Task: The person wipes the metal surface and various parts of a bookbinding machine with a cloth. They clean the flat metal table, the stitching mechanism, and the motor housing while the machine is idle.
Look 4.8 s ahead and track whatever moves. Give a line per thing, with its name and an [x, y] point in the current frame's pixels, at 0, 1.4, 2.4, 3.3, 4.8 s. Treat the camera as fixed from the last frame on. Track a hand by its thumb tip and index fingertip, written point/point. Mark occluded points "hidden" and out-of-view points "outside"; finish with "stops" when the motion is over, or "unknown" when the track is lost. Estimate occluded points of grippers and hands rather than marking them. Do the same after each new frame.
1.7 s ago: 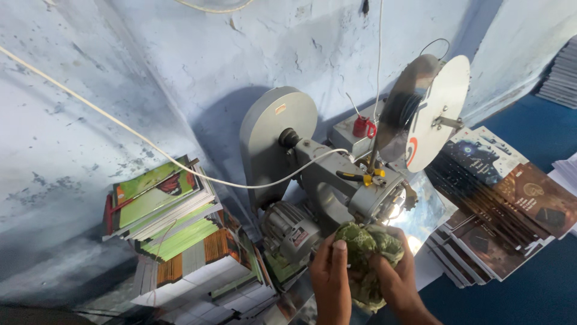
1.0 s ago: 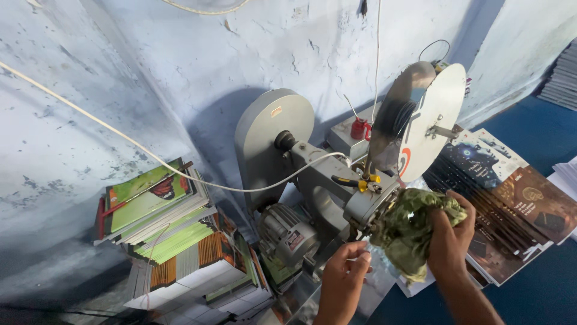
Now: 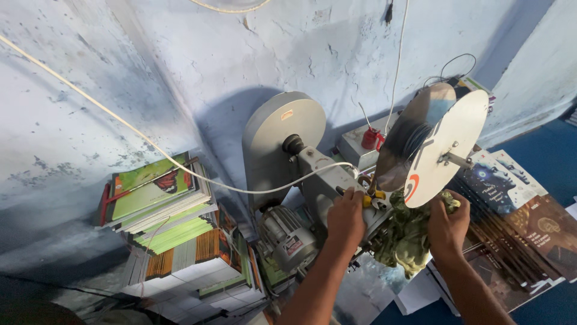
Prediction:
green cleaning cloth: [408, 235] [387, 231] stops
white power cable: [166, 156] [178, 156] [142, 145] [132, 139] [64, 192]
left hand: [356, 212]/[360, 195] [320, 183]/[319, 180] [276, 168]/[276, 161] [239, 212]/[238, 209] [221, 299]/[210, 295]
right hand: [434, 198]/[445, 195] [386, 203]/[392, 195] [385, 201]/[390, 201] [386, 202]/[398, 197] [387, 202]/[399, 196]

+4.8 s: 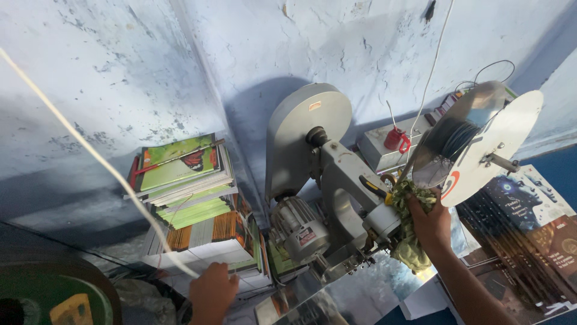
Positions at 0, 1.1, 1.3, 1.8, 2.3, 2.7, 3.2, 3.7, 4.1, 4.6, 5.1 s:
green cleaning cloth: [410, 226] [407, 218] [406, 218] [400, 221] [401, 225] [419, 233] [456, 220] [452, 198] [417, 208] [414, 205] [400, 194]
white power cable: [99, 159] [156, 157] stops
yellow and black pliers: [380, 190] [380, 190] [380, 190] [380, 190] [380, 190] [380, 190] [388, 198] [373, 195] [353, 186] [353, 196] [354, 198]
left hand: [236, 277]/[225, 272] [380, 215]/[378, 194] [381, 216]/[378, 195] [381, 221]/[379, 215] [368, 199]/[377, 181] [369, 202]/[381, 191] [376, 206]/[378, 195] [378, 201]/[370, 192] [366, 190]/[356, 188] [363, 202]/[356, 197] [365, 202]/[356, 202]
right hand: [410, 197]/[422, 192] [411, 210]/[421, 195] [408, 220]/[418, 200] [395, 237]/[406, 216] [399, 236]/[408, 223] [437, 214]/[441, 212] [502, 199]/[475, 189] [491, 165]/[478, 156] [424, 187]/[422, 183] [406, 191]/[417, 189] [395, 207]/[402, 197]

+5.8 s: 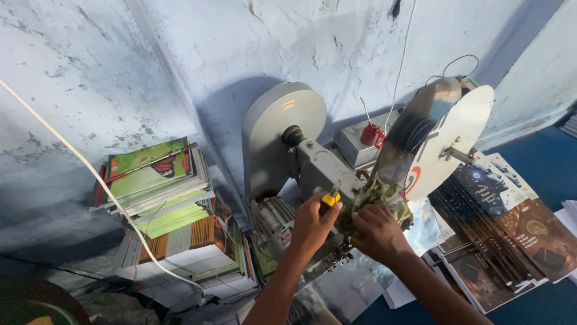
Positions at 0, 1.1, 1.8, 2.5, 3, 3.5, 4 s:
green cleaning cloth: [374, 204] [381, 194] [405, 207] [416, 225] [401, 216] [384, 196] [387, 206]
right hand: [350, 234]/[354, 223] [410, 198]/[420, 185] [395, 213]/[391, 188] [406, 196]/[405, 185] [388, 185]/[388, 179] [375, 201]/[383, 181] [376, 212]/[385, 204]

